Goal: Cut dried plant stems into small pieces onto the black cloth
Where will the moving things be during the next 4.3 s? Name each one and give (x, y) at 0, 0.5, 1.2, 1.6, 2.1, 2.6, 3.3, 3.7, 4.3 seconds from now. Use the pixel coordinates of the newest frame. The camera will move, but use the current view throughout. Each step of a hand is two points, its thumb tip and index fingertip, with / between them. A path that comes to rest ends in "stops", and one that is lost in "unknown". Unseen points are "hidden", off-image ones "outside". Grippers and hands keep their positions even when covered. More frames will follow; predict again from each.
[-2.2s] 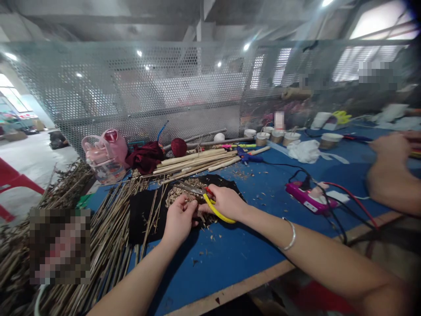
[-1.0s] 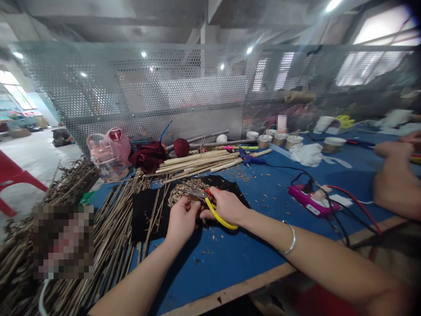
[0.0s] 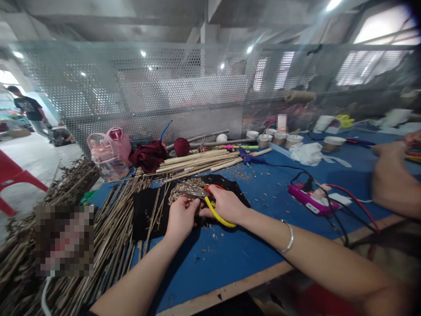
yellow and red handled scissors: (207, 196) (206, 194) (207, 195) (207, 196) (207, 196) (208, 192) (219, 184) (209, 193) (208, 192)
short dried plant stem: (193, 199) (194, 198) (197, 199) (197, 204) (197, 206) (196, 207) (206, 203) (195, 196) (197, 197)
left hand: (200, 199)/(200, 200) (199, 198)/(199, 202) (200, 198)/(201, 204) (200, 199)/(200, 206) (200, 199)/(199, 205) (200, 196)/(196, 197) (210, 205)/(209, 208) (200, 197)/(197, 195) (203, 198)/(202, 197)
right hand: (200, 214)/(208, 196) (201, 209)/(211, 199) (201, 214)/(210, 195) (202, 212)/(212, 199) (202, 207)/(214, 199) (203, 207)/(209, 193) (207, 197)/(211, 190) (202, 211)/(208, 192) (201, 214)/(207, 192)

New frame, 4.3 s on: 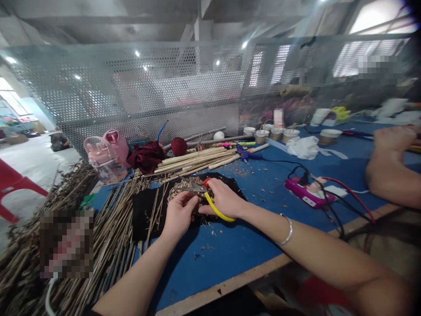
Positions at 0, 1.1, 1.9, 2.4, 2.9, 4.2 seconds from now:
left hand: (200, 197)/(199, 196) (198, 200)/(199, 202) (196, 197)/(196, 198) (197, 196)/(198, 201) (196, 197)/(198, 199) (192, 194)/(193, 197)
right hand: (200, 212)/(205, 190) (201, 205)/(211, 195) (201, 209)/(210, 192) (198, 210)/(208, 194) (199, 203)/(210, 197) (196, 207)/(206, 194)

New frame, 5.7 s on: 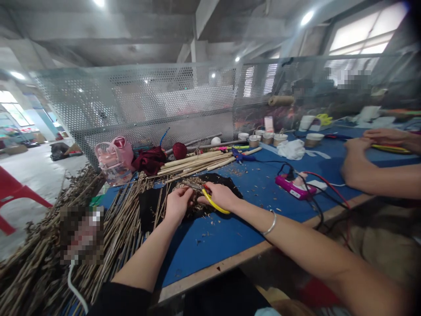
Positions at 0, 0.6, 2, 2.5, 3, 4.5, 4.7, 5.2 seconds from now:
left hand: (195, 189)/(196, 190) (198, 193)/(199, 201) (199, 193)/(199, 195) (198, 192)/(198, 199) (199, 194)/(197, 200) (197, 191)/(196, 198) (197, 192)/(195, 199) (196, 191)/(196, 193)

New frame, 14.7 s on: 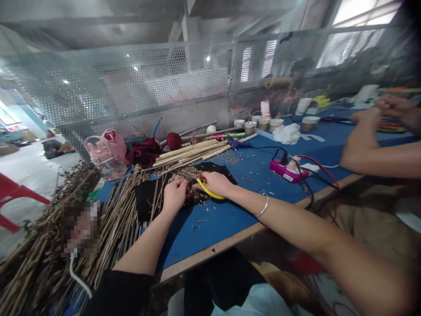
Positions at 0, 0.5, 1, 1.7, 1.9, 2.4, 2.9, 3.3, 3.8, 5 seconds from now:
yellow and red handled scissors: (198, 180) (189, 168) (193, 170) (193, 170) (195, 167) (193, 171) (191, 177) (191, 177) (191, 177) (195, 171)
short dried plant stem: (187, 182) (185, 180) (188, 182) (188, 181) (189, 180) (176, 176) (175, 179) (178, 178) (179, 178) hidden
left hand: (188, 181)/(191, 185) (187, 179)/(190, 183) (190, 182)/(192, 189) (190, 177)/(194, 184) (190, 178)/(193, 183) (176, 172)/(178, 175) (174, 174)/(176, 176) (178, 175)/(180, 176) (179, 175)/(180, 178) (157, 187)/(158, 189)
right hand: (194, 187)/(203, 182) (189, 179)/(191, 177) (190, 182)/(191, 177) (191, 181)/(190, 175) (191, 178)/(191, 174) (189, 183)/(196, 176) (187, 192)/(195, 175) (185, 190)/(195, 176) (186, 190)/(196, 175) (191, 183)/(200, 173)

